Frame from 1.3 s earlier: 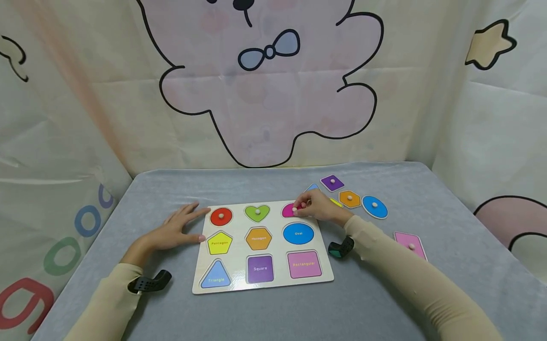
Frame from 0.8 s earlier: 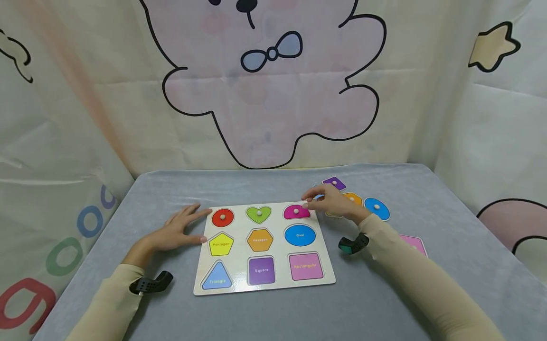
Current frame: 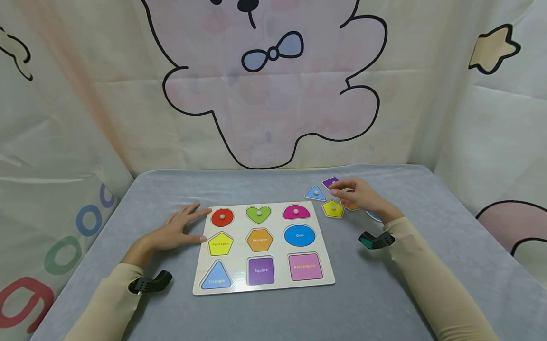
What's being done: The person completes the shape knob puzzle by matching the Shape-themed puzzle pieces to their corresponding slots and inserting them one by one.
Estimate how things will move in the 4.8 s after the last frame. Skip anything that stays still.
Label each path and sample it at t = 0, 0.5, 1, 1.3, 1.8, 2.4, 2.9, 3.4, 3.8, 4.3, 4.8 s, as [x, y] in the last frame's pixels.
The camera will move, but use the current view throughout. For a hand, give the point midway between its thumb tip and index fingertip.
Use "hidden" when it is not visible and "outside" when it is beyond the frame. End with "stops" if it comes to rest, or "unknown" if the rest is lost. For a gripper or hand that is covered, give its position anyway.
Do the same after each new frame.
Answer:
yellow pentagon puzzle piece: [333, 209] [333, 209] [334, 210] [334, 210] [334, 209] [331, 208] [327, 207] [321, 210] [314, 217] [302, 221] [287, 222]
right hand: [335, 192] [337, 203] [336, 210] [337, 210] [337, 210] [336, 208] [332, 207] [324, 210] [319, 217] [306, 222] [290, 223]

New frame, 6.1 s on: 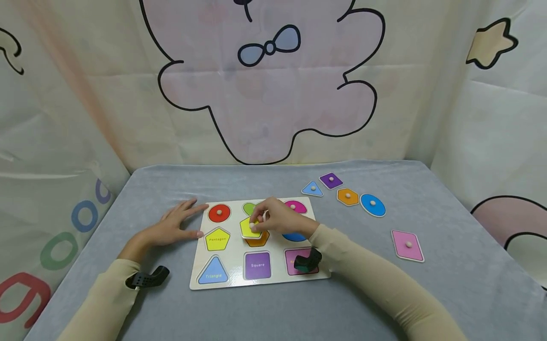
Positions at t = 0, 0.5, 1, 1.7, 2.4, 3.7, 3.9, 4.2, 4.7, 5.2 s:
yellow pentagon puzzle piece: [251, 228] [242, 231] [226, 235] [215, 240] stops
right hand: [254, 230] [244, 232] [229, 236] [217, 240] [218, 240] [216, 238] [220, 234] [228, 227] [242, 223] [257, 219]

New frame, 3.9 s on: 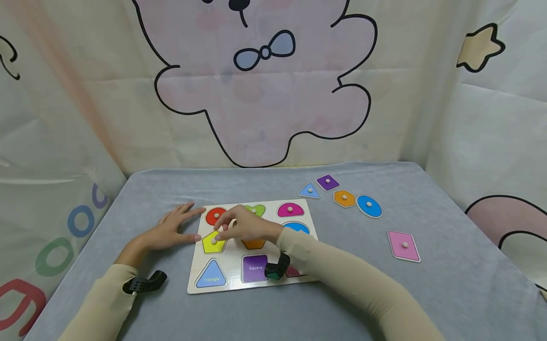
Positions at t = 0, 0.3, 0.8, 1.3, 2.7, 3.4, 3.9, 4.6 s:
right hand: [217, 236] [225, 229] [240, 225] [254, 221] [305, 189] [339, 183] [347, 195] [349, 199]

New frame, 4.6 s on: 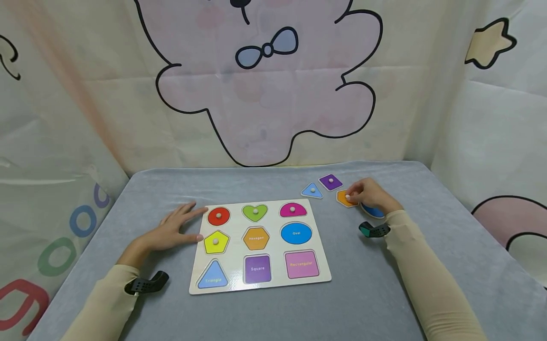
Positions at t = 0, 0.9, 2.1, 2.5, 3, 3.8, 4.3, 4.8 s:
orange hexagon puzzle piece: [347, 198] [335, 189] [314, 198] [309, 203] [303, 206] [271, 225] [257, 235] [255, 237]
right hand: [352, 199] [340, 189] [319, 199] [314, 202] [308, 206] [274, 227] [260, 236] [257, 239]

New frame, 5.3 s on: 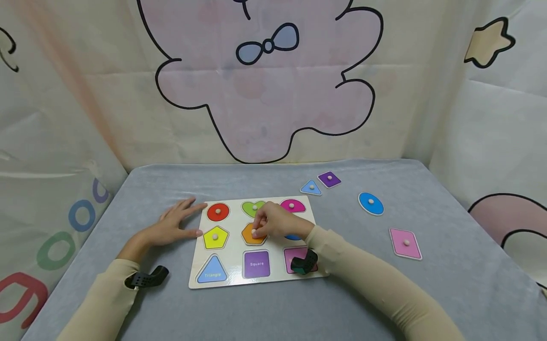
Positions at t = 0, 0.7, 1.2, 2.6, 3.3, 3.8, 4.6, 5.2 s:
right hand: [256, 235] [255, 234] [256, 235] [254, 234] [257, 227] [267, 220] [306, 190] [343, 181]

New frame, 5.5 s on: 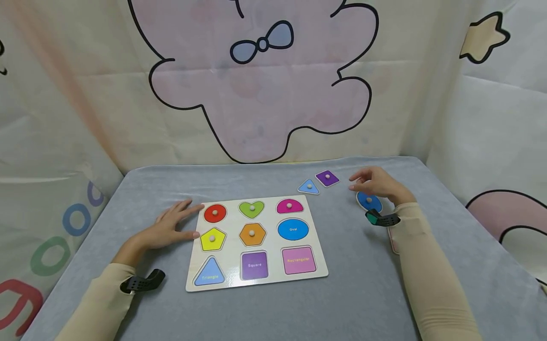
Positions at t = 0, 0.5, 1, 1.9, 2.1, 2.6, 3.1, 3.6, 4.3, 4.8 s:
blue oval puzzle piece: [369, 202] [369, 201] [367, 200] [355, 195] [353, 195] [349, 193] [343, 193] [335, 196] [324, 200] [312, 207]
right hand: [354, 185] [370, 199] [372, 201] [360, 194] [357, 194] [352, 193] [347, 194] [338, 196] [327, 201] [316, 208]

